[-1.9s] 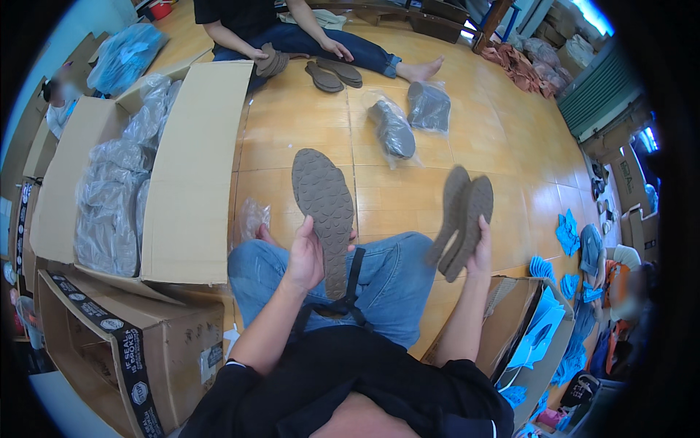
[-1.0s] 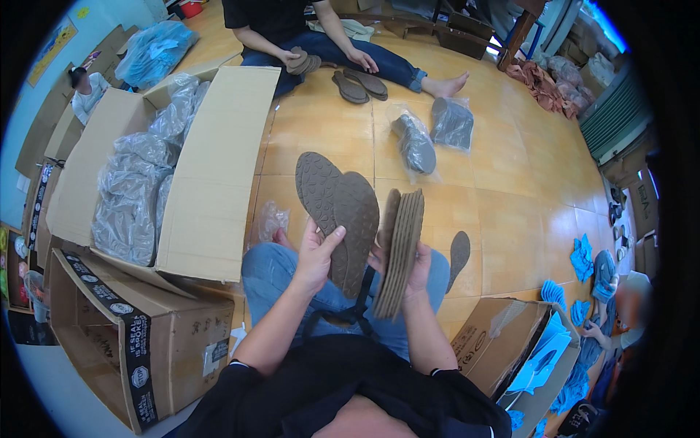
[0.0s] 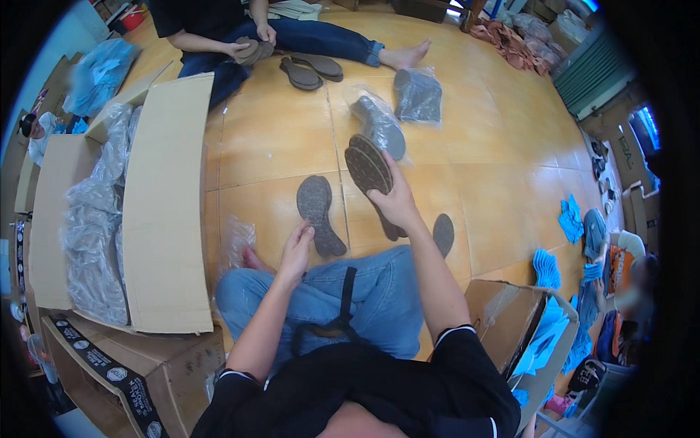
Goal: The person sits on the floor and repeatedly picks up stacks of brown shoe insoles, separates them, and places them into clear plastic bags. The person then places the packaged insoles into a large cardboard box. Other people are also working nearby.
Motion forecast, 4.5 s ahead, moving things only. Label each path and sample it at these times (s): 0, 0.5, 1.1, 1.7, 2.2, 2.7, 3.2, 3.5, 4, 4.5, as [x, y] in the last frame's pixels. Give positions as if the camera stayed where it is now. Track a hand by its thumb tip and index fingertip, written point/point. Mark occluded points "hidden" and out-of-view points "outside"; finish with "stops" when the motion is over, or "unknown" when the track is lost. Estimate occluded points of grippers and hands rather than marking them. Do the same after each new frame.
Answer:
stack of brown insoles: [319, 215] [322, 218] [326, 209] [281, 235] [290, 250] [287, 258] [281, 257] [298, 255] stops
stack of brown insoles: [374, 181] [374, 207] stops
left hand: [308, 229]/[306, 221] [303, 224]/[312, 225] [309, 214]/[325, 215] [268, 256]/[285, 232] [278, 275]/[295, 250] [274, 272]/[295, 253] [285, 280]/[281, 251] [292, 278]/[281, 248] [288, 276]/[282, 249] [282, 274]/[276, 249]
right hand: [371, 194]/[383, 160] [379, 205]/[391, 180] [316, 217]/[334, 206] [291, 272]/[294, 237] [358, 262]/[357, 230] [450, 243]/[468, 236] [366, 239]/[364, 224] [320, 271]/[329, 260] [345, 251]/[349, 225] [319, 269]/[329, 239]

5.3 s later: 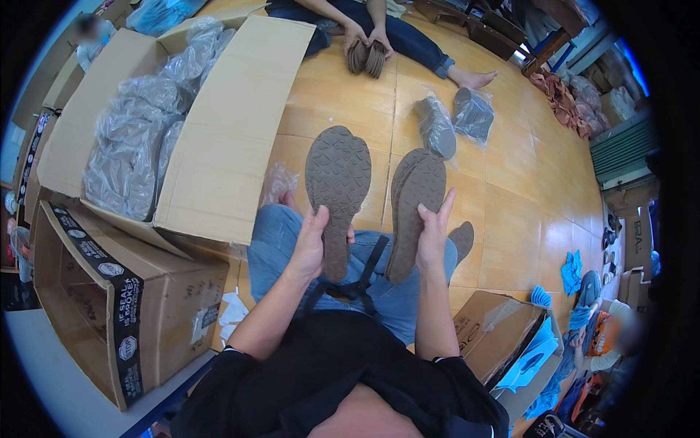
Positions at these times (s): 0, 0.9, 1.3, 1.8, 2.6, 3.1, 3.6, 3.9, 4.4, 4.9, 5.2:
stack of brown insoles: [337, 192] [376, 199] [377, 184] [348, 185] [376, 211] [353, 169] [352, 174] [349, 170] [356, 177] [356, 193] [357, 193]
stack of brown insoles: [418, 186] [418, 186] [418, 186] [418, 186] [418, 186] [412, 192] [395, 189] [371, 176] hidden hidden hidden
left hand: [325, 205]/[342, 198] [344, 202]/[382, 213] [367, 199]/[376, 187] [327, 191]/[355, 187] [375, 224]/[363, 207] [353, 186]/[334, 167] [356, 190]/[340, 166] [356, 182]/[330, 164] [361, 203]/[353, 158] [360, 223]/[352, 171] [359, 217]/[364, 172]
right hand: [423, 204]/[435, 183] [482, 258]/[482, 258] [447, 231]/[424, 223] [429, 220]/[398, 201] [395, 202]/[373, 199] [412, 182]/[429, 183] [386, 189]/[412, 165] [362, 173]/[387, 162] [383, 170]/[393, 164] [379, 175]/[386, 170] [387, 176]/[384, 177]

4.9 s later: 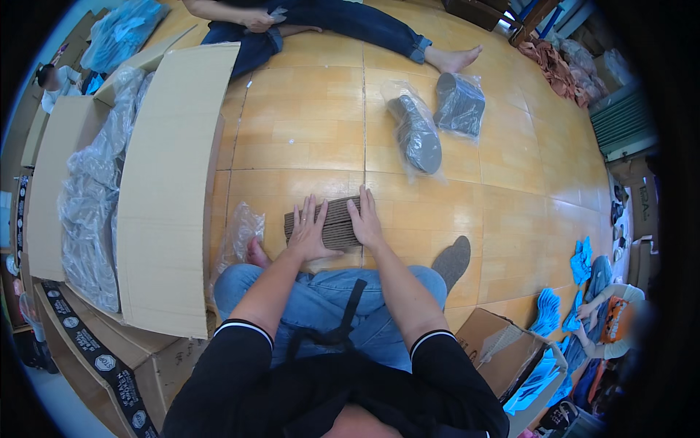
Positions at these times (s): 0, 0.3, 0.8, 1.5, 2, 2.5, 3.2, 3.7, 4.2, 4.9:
stack of brown insoles: [330, 223] [332, 223] [352, 231] [302, 246] [317, 255] [405, 243] [374, 250] stops
clear plastic bag: [241, 233] [241, 233] [241, 233] [241, 233] [241, 233] [241, 233] [247, 225] [279, 231] [316, 147] [317, 169]
left hand: [340, 256]/[322, 200] [337, 250]/[336, 199] [344, 273]/[349, 217] [255, 251]/[311, 207] [259, 245]/[320, 215] [310, 214]/[318, 187] [269, 215]/[269, 215] [334, 235]/[336, 234] [359, 181]/[365, 178] [303, 204]/[300, 201]
right hand: [353, 201]/[363, 189] [364, 197]/[362, 197] [347, 285]/[400, 211] [304, 313]/[353, 237] [375, 287]/[422, 222] [450, 232]/[402, 206] [400, 242]/[373, 237] [399, 243]/[373, 236] [402, 242]/[373, 233] [395, 243]/[368, 238]

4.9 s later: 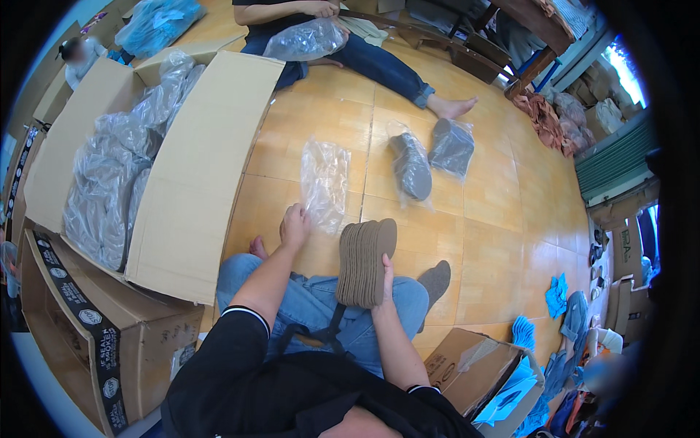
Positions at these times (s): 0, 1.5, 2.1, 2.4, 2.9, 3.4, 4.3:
stack of brown insoles: [365, 262] [355, 272] [362, 273] [354, 279] [335, 283] [327, 282] [333, 266]
clear plastic bag: [325, 184] [321, 188] [305, 215] [299, 212] [298, 209] [328, 204] [312, 202]
left hand: [306, 215]/[303, 212] [308, 212]/[313, 210] [292, 240]/[297, 242] [294, 236]/[304, 232] [291, 236]/[297, 231] [296, 233]/[311, 211] [318, 266]/[345, 247]
right hand: [385, 255]/[362, 250] [371, 264]/[347, 266] [374, 268]/[357, 277] [364, 275]/[349, 282] [334, 295]/[339, 268] [325, 300]/[345, 255] [327, 272]/[352, 243]

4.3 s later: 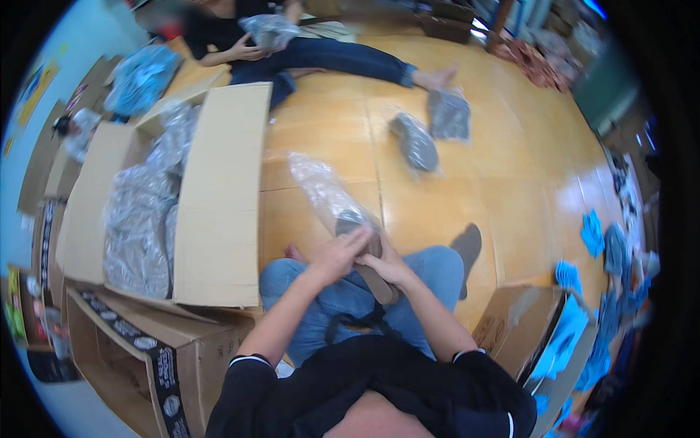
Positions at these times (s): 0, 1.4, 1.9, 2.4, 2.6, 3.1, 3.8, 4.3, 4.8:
stack of brown insoles: [364, 252] [356, 202] [282, 173] [358, 195] [376, 191] [386, 244] [388, 243] [378, 256] [375, 261]
clear plastic bag: [328, 197] [371, 220] [313, 191] [367, 212] [379, 208] [393, 261] [392, 256] [380, 267] [376, 271]
left hand: [349, 254]/[369, 230] [327, 194]/[314, 183] [265, 193]/[281, 171] [346, 217]/[318, 191] [366, 216]/[326, 190] [301, 157]/[269, 115] [218, 190]/[218, 197] [216, 198]/[217, 205] [209, 193]/[209, 197]
right hand: [359, 258]/[377, 227] [376, 234]/[368, 227] [366, 210]/[357, 195] [387, 237]/[378, 205] [389, 259]/[370, 234] [413, 231]/[381, 228] [388, 263]/[373, 238] [391, 243]/[368, 245] [388, 253]/[369, 248]

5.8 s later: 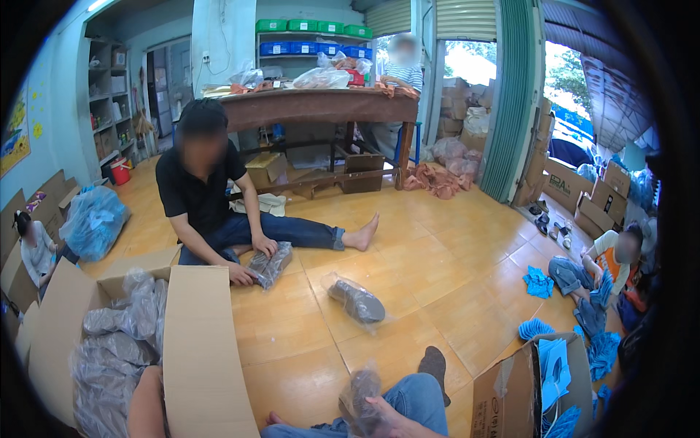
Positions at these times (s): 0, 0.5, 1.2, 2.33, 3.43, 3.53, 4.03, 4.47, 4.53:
stack of brown insoles: [363, 399] [341, 365] [307, 344] [140, 311] [139, 317] [147, 325] stops
small bunch of brown insoles: [433, 368] [433, 368] [433, 368] [433, 368] [432, 374] [431, 372] [436, 343] [343, 382] [334, 387]
clear plastic bag: [363, 403] [355, 369] [340, 333] [144, 300] [141, 309] [149, 316] stops
left hand: [162, 369]/[158, 369] [165, 317]/[161, 315] [309, 373]/[259, 338] [165, 338]/[116, 310] [134, 316]/[137, 315] [139, 307]/[134, 304] [319, 408]/[307, 384] [359, 420]/[326, 390] [351, 426]/[321, 395]
right hand: [365, 398]/[348, 405] [374, 364]/[351, 373] [401, 303]/[341, 318] [389, 379]/[391, 369] [437, 399]/[451, 394] [431, 391]/[447, 384] [429, 351]/[437, 351] [349, 409]/[342, 390] [355, 405]/[342, 388]

